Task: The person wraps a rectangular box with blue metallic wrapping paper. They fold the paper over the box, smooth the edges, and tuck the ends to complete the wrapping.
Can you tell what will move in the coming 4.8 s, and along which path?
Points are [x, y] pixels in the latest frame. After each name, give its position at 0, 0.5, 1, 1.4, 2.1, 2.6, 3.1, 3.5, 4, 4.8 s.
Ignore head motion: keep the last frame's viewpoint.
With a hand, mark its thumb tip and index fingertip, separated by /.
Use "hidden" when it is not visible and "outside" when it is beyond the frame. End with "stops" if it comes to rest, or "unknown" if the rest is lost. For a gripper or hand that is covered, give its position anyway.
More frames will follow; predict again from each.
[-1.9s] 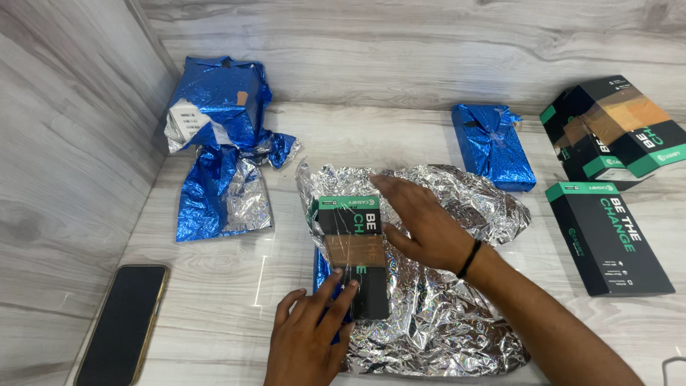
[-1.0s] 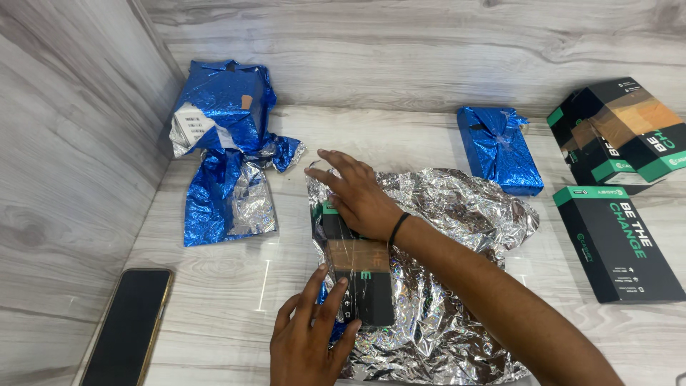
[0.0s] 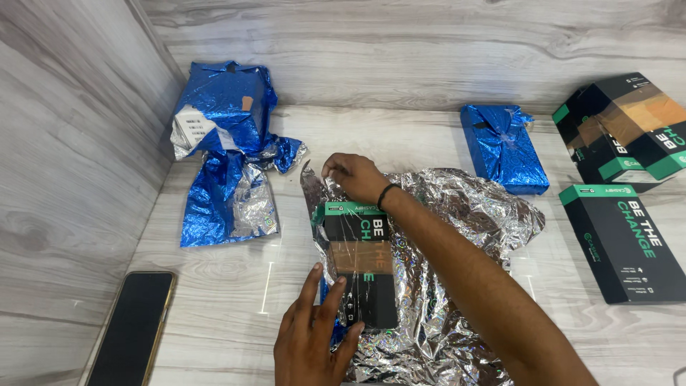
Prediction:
black and green box with brown tape: [361, 263] [362, 263] [370, 265] [373, 265] [376, 268] [378, 269] [378, 269] [379, 269] [378, 270] [378, 293]
blue and silver wrapping paper sheet: [422, 279] [422, 280] [422, 281] [424, 283] [426, 300] [426, 300] [425, 299] [426, 300] [426, 302] [415, 303]
left hand: [359, 326]/[338, 282] [359, 326]/[337, 280] [359, 328]/[353, 296] [361, 327]/[356, 301] [357, 333]/[355, 314] [347, 346]/[355, 323] [356, 372]/[357, 346] [352, 384]/[354, 367] [365, 295]/[326, 231] [364, 298]/[336, 240]
right hand: [332, 176]/[326, 174] [327, 182]/[327, 177] [336, 181]/[339, 178] [356, 158]/[351, 132] [382, 315]/[355, 229] [383, 314]/[355, 241] [383, 313]/[358, 242] [383, 312]/[359, 243] [382, 315]/[357, 244] [351, 260]/[355, 243]

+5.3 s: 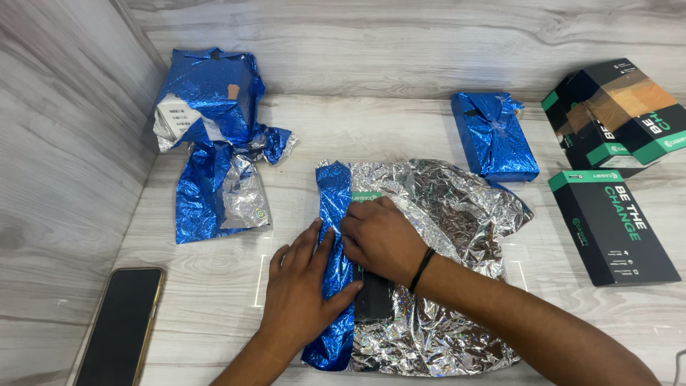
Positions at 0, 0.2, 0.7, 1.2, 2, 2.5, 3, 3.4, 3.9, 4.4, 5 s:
black and green box with brown tape: [371, 281] [371, 281] [368, 264] [369, 262] [370, 263] [370, 261] [370, 257] [370, 255] [369, 254] [372, 253] [375, 253]
blue and silver wrapping paper sheet: [405, 292] [406, 291] [410, 285] [411, 278] [412, 276] [411, 279] [411, 278] [412, 276] [414, 269] [421, 269] [423, 275]
left hand: [356, 285]/[328, 229] [357, 286]/[329, 230] [356, 285]/[328, 228] [357, 285]/[328, 229] [357, 285]/[328, 229] [356, 285]/[328, 228] [356, 286]/[327, 228] [356, 285]/[328, 228] [354, 284]/[327, 229] [364, 302]/[365, 259] [369, 307]/[375, 273]
right hand: [345, 242]/[351, 237] [347, 246]/[349, 237] [373, 244]/[374, 230] [364, 245]/[355, 237] [372, 252]/[364, 240] [367, 259]/[349, 238] [385, 245]/[354, 234] [388, 242]/[357, 231] [405, 231]/[383, 232] [441, 207]/[433, 169] [435, 262]/[422, 224]

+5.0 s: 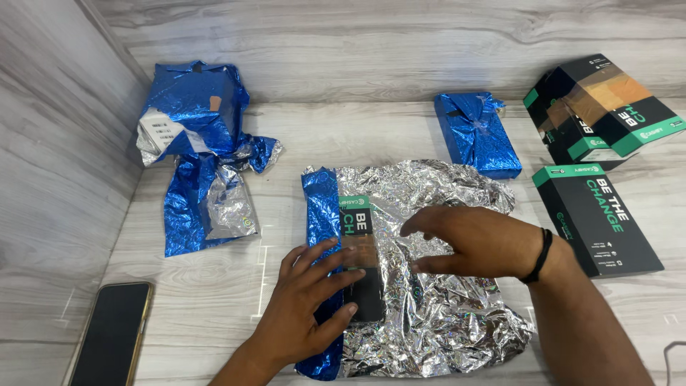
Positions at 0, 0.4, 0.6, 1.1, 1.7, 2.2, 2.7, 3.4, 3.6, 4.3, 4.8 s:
black and green box with brown tape: [360, 256] [360, 231] [358, 231] [361, 231] [359, 229] [360, 227] [360, 227] [358, 227] [357, 227] [366, 266] [371, 264]
blue and silver wrapping paper sheet: [407, 276] [414, 273] [414, 272] [416, 269] [421, 259] [416, 263] [424, 256] [436, 263] [436, 270] [432, 278] [433, 267]
left hand: [355, 310]/[361, 276] [388, 315]/[397, 282] [387, 311]/[390, 284] [385, 310]/[387, 285] [384, 307]/[388, 283] [388, 305]/[391, 278] [386, 306]/[389, 278] [386, 304]/[389, 281] [384, 305]/[387, 282] [342, 268]/[378, 234] [373, 282]/[382, 233]
right hand: [419, 262]/[406, 225] [477, 192]/[494, 164] [485, 199]/[510, 175] [518, 178]/[522, 183] [514, 138]/[496, 153] [486, 212]/[476, 208] [508, 191]/[493, 188] [514, 215]/[523, 233] [516, 216]/[520, 234] [516, 219]/[495, 206] [508, 186]/[497, 184]

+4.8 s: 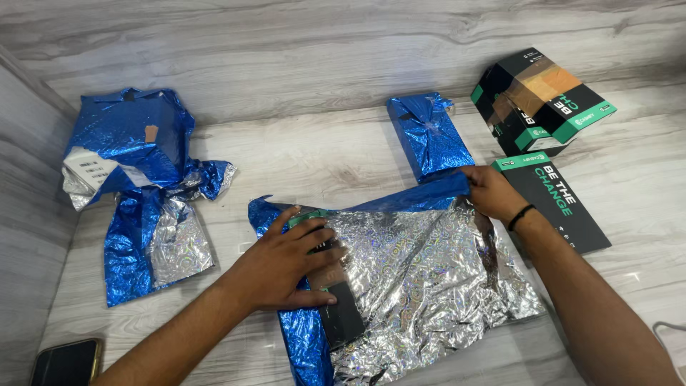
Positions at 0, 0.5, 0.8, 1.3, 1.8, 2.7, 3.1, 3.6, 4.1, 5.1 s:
black and green box with brown tape: [331, 284] [340, 288] [342, 290] [346, 284] [343, 278] [360, 263] [370, 257] hidden hidden hidden
blue and silver wrapping paper sheet: [397, 277] [396, 262] [392, 252] [383, 236] [368, 229] [335, 236] [322, 259] [314, 274] [343, 289] [346, 289]
left hand: [334, 303]/[340, 250] [311, 354]/[337, 264] [307, 355]/[339, 270] [336, 353]/[340, 259] [348, 350]/[336, 237] [353, 330]/[341, 277] [354, 325]/[340, 282] [346, 340]/[325, 308] [323, 337]/[319, 304] [249, 292]/[234, 249]
right hand: [459, 187]/[449, 185] [423, 156]/[418, 146] [399, 149]/[396, 139] [355, 107]/[353, 105] [325, 132]/[335, 121] [319, 176]/[317, 165] [314, 219]/[306, 205] [322, 317]/[318, 300] [352, 375]/[340, 346] [362, 359]/[338, 303]

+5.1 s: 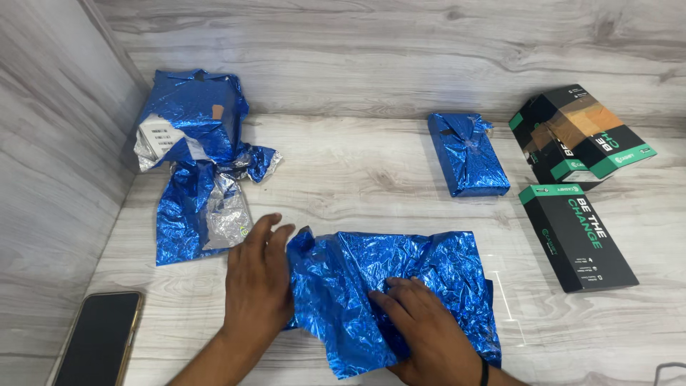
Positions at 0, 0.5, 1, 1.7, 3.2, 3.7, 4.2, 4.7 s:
blue and silver wrapping paper sheet: [384, 282] [379, 285] [376, 290] [372, 295] [372, 280] [390, 251] [390, 237] [390, 244]
left hand: [292, 271]/[288, 229] [276, 247]/[268, 239] [291, 268]/[289, 253] [274, 265]/[283, 258] [272, 242]/[276, 223] [336, 318]/[334, 288] [366, 321]/[380, 285] [381, 316]/[384, 294]
right hand: [389, 352]/[373, 295] [394, 331]/[374, 293] [401, 330]/[377, 307] [404, 336]/[373, 299] [399, 306]/[375, 275] [408, 277]/[395, 252] [408, 274]/[399, 247] [416, 287]/[395, 247]

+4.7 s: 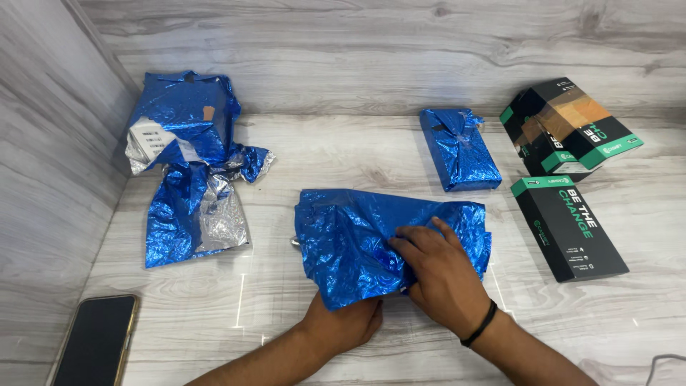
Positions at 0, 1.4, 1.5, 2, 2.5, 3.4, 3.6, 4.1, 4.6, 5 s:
blue and silver wrapping paper sheet: [386, 238] [393, 248] [392, 249] [391, 254] [395, 254] [393, 255] [395, 254] [392, 249] [393, 244] [394, 243]
left hand: [378, 309]/[381, 288] [388, 319]/[384, 304] [387, 321]/[386, 305] [386, 327]/[385, 303] [382, 322]/[386, 304] [389, 327]/[397, 295] [392, 321]/[401, 286] [382, 321]/[383, 296] [392, 319]/[381, 275] [348, 268]/[343, 262]
right hand: [412, 279]/[390, 240] [385, 316]/[372, 293] [384, 318]/[373, 294] [385, 343]/[378, 300] [418, 359]/[414, 334] [464, 331]/[450, 315] [458, 329]/[452, 322] [441, 323]/[429, 310] [441, 318]/[429, 305] [423, 328]/[421, 288]

